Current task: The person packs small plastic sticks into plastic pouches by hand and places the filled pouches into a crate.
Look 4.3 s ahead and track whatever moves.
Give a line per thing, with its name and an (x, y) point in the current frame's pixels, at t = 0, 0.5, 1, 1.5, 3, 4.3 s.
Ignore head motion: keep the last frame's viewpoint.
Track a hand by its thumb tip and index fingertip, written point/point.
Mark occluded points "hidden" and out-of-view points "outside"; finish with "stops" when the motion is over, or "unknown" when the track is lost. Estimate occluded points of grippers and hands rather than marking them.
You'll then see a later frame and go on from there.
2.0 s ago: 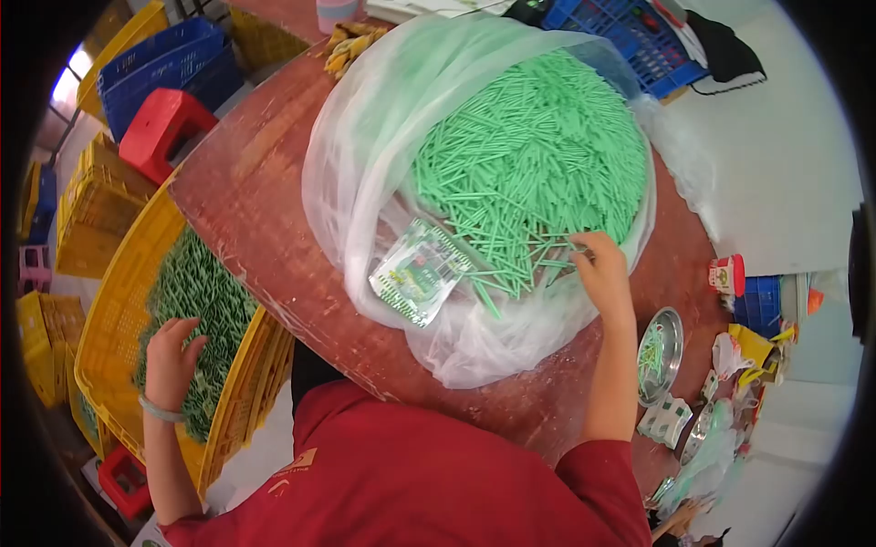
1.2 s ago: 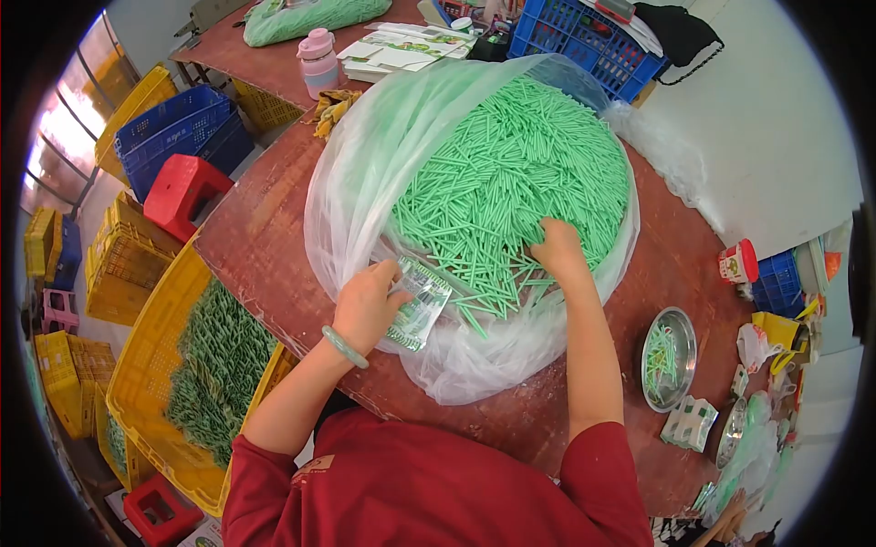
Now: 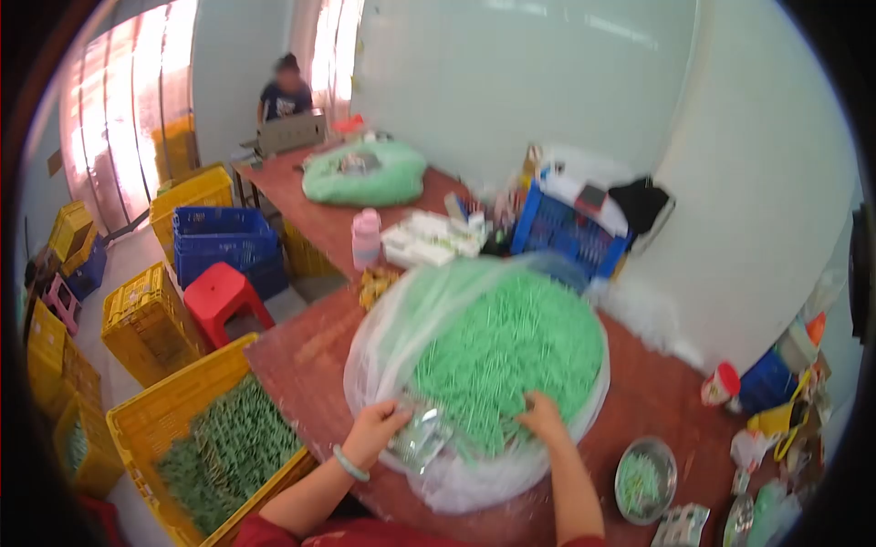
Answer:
clear pouch with green print: (420, 433) (417, 425) (432, 427) (431, 427) (432, 430) (440, 428)
left hand: (408, 416)/(415, 414) (413, 413)/(422, 410) (429, 411)/(442, 407) (428, 411)/(440, 406) (428, 416)/(441, 411) (434, 421)/(438, 422)

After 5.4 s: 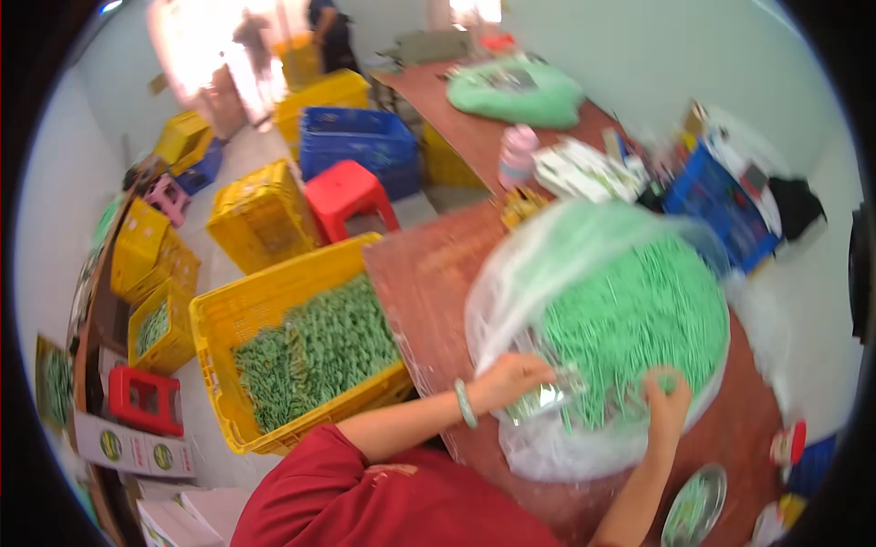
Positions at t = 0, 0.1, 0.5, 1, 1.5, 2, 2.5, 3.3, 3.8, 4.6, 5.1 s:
clear pouch with green print: (550, 391) (555, 392) (564, 398) (569, 394) (600, 389) (594, 372) (574, 360) (550, 382) (411, 343) hidden hidden
small bunch of green plastic sticks: (662, 383) (667, 375) (631, 372) (613, 372) (608, 382) (596, 373) (575, 360) (553, 380) (411, 343) hidden hidden
left hand: (550, 377)/(548, 377) (552, 382)/(552, 382) (559, 385)/(562, 384) (572, 380)/(579, 375) (600, 381)/(607, 367) (592, 376)/(595, 363) (572, 381)/(584, 355) (561, 385)/(571, 363) (409, 345)/(416, 340) (285, 393)/(279, 397) (298, 398)/(298, 400)
right hand: (648, 379)/(652, 375) (652, 372)/(655, 364) (618, 373)/(622, 363) (599, 380)/(603, 365) (613, 387)/(623, 352) (658, 359)/(657, 345) (592, 369)/(594, 343) (575, 374)/(576, 363) (577, 375)/(575, 364) (610, 347)/(610, 342) (615, 356)/(615, 350)

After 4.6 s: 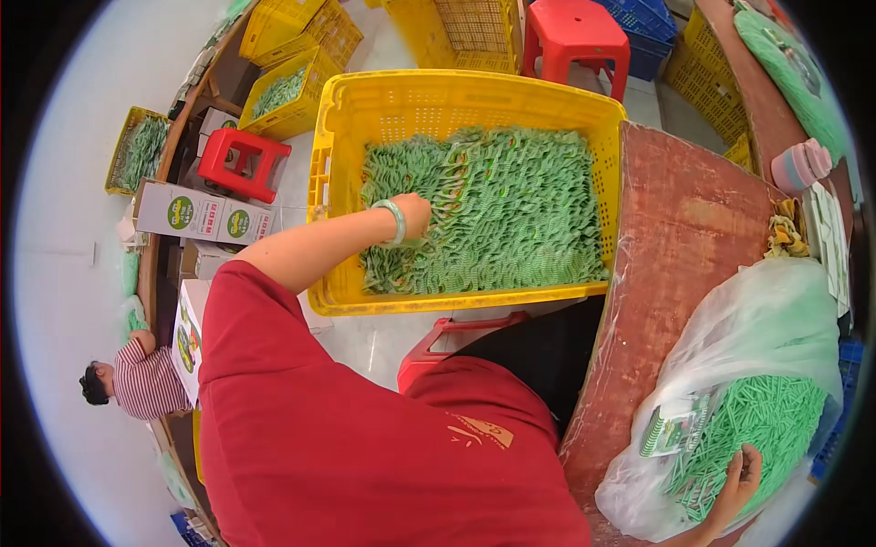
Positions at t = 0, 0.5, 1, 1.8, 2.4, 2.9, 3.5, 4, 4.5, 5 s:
left hand: (413, 230)/(403, 232) (428, 246)/(426, 246) (395, 226)/(412, 233) (436, 213)/(441, 213) (392, 243)/(387, 244) (416, 212)/(413, 205) (626, 310)/(629, 305) (668, 402)/(678, 399) (693, 438)/(697, 423) (683, 429)/(694, 413)
right hand: (741, 454)/(744, 447) (734, 460)/(738, 452) (728, 458)/(733, 449) (723, 462)/(730, 453) (720, 466)/(727, 455) (730, 498)/(738, 490) (719, 493)/(727, 497) (716, 491)/(720, 495) (708, 500)/(719, 502) (701, 495)/(712, 497)

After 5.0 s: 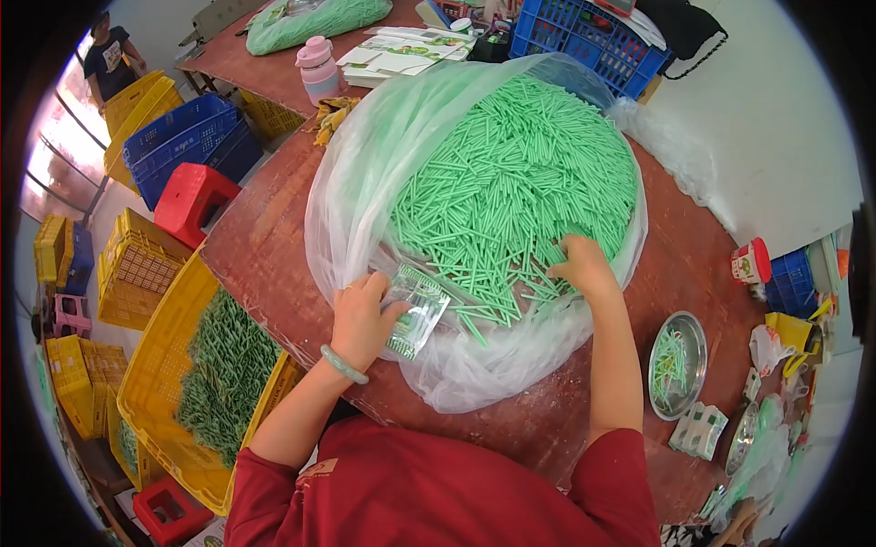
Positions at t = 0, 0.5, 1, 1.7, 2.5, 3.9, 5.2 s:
clear pouch with green print: (413, 310) (406, 311) (406, 318) (407, 308) (403, 308) (453, 302) (207, 399)
small bunch of green plastic sticks: hidden (565, 255) (583, 249) (567, 258) (572, 261) (481, 273) (205, 399)
left hand: (403, 307)/(386, 294) (379, 297)/(379, 277) (398, 305)/(398, 300) (390, 304)/(409, 290) (392, 304)/(400, 300) (449, 288)/(460, 277) (198, 398)/(195, 399)
right hand: (555, 272)/(566, 255) (559, 270)/(562, 252) (574, 258)/(572, 251) (559, 268)/(564, 259) (561, 270)/(568, 262) (476, 303)/(469, 258) (482, 262)/(470, 247)

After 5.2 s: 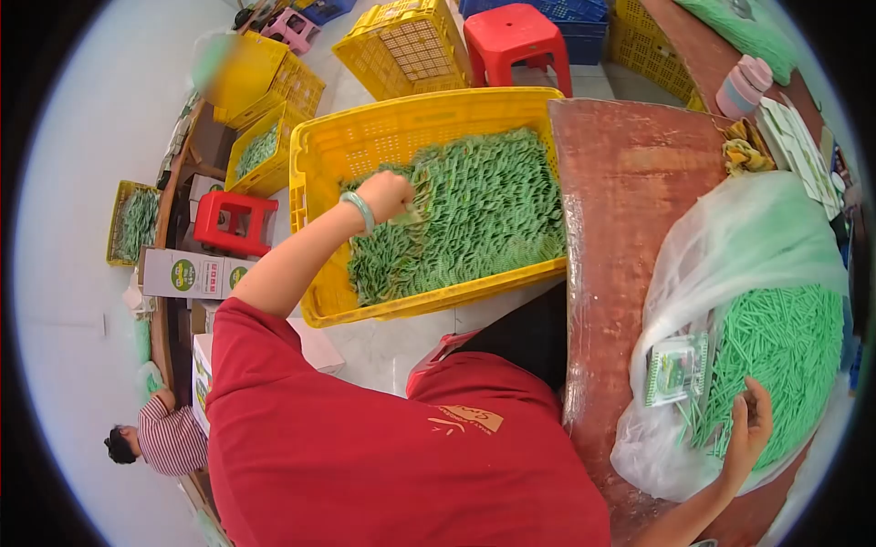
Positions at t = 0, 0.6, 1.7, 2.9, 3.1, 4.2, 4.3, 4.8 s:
clear pouch with green print: (676, 369) (676, 369) (676, 369) (692, 380) (684, 362) (697, 412) (693, 415) (709, 423)
left hand: (401, 206)/(397, 204) (407, 260)/(404, 256) (696, 363)/(698, 351) (701, 358)/(706, 353) (702, 353)/(700, 355) (709, 418)/(709, 406) (707, 414)/(703, 405) (721, 420)/(720, 417)
right hand: (741, 403)/(747, 384) (743, 412)/(752, 394) (731, 440)/(742, 435) (717, 447)/(727, 442) (716, 449)/(728, 444) (737, 445)/(743, 441) (743, 450)/(746, 448) (752, 448)/(762, 441)

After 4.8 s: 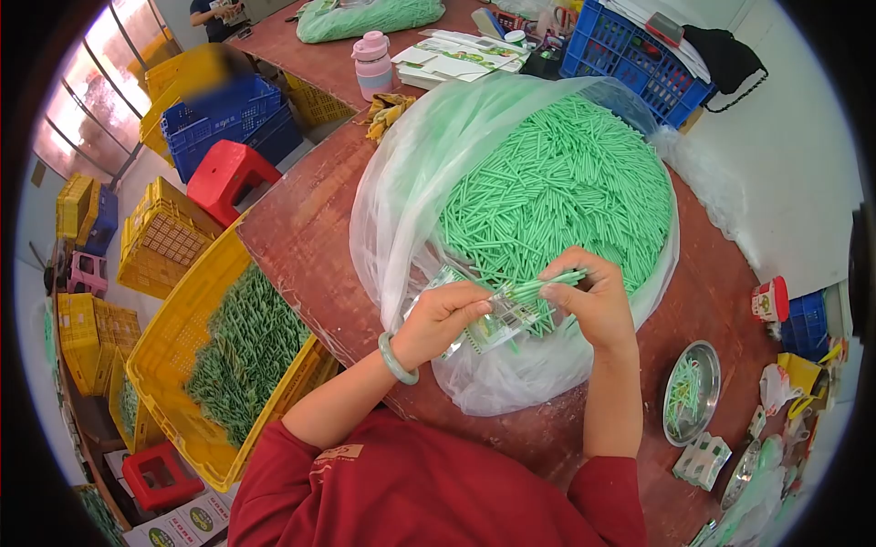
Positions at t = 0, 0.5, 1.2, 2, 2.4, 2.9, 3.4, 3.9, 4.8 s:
clear pouch with green print: (498, 317) (524, 282) (225, 378) hidden hidden hidden hidden hidden hidden
small bunch of green plastic sticks: (545, 284) (527, 276) (226, 378) hidden hidden hidden hidden hidden hidden
left hand: (489, 308)/(494, 305) (507, 288)/(516, 271) (217, 376)/(216, 379) (241, 381)/(234, 374) (367, 314)/(367, 299) (435, 303)/(421, 291) (442, 309)/(419, 296) (429, 301)/(427, 295) (419, 288)/(425, 288)
right hand: (542, 293)/(546, 278) (532, 297)/(540, 248) (553, 274)/(547, 245) (601, 284)/(600, 270) (581, 287)/(581, 271) (533, 315)/(547, 309) (530, 327)/(537, 307) (537, 324)/(534, 303) (541, 322)/(542, 310)

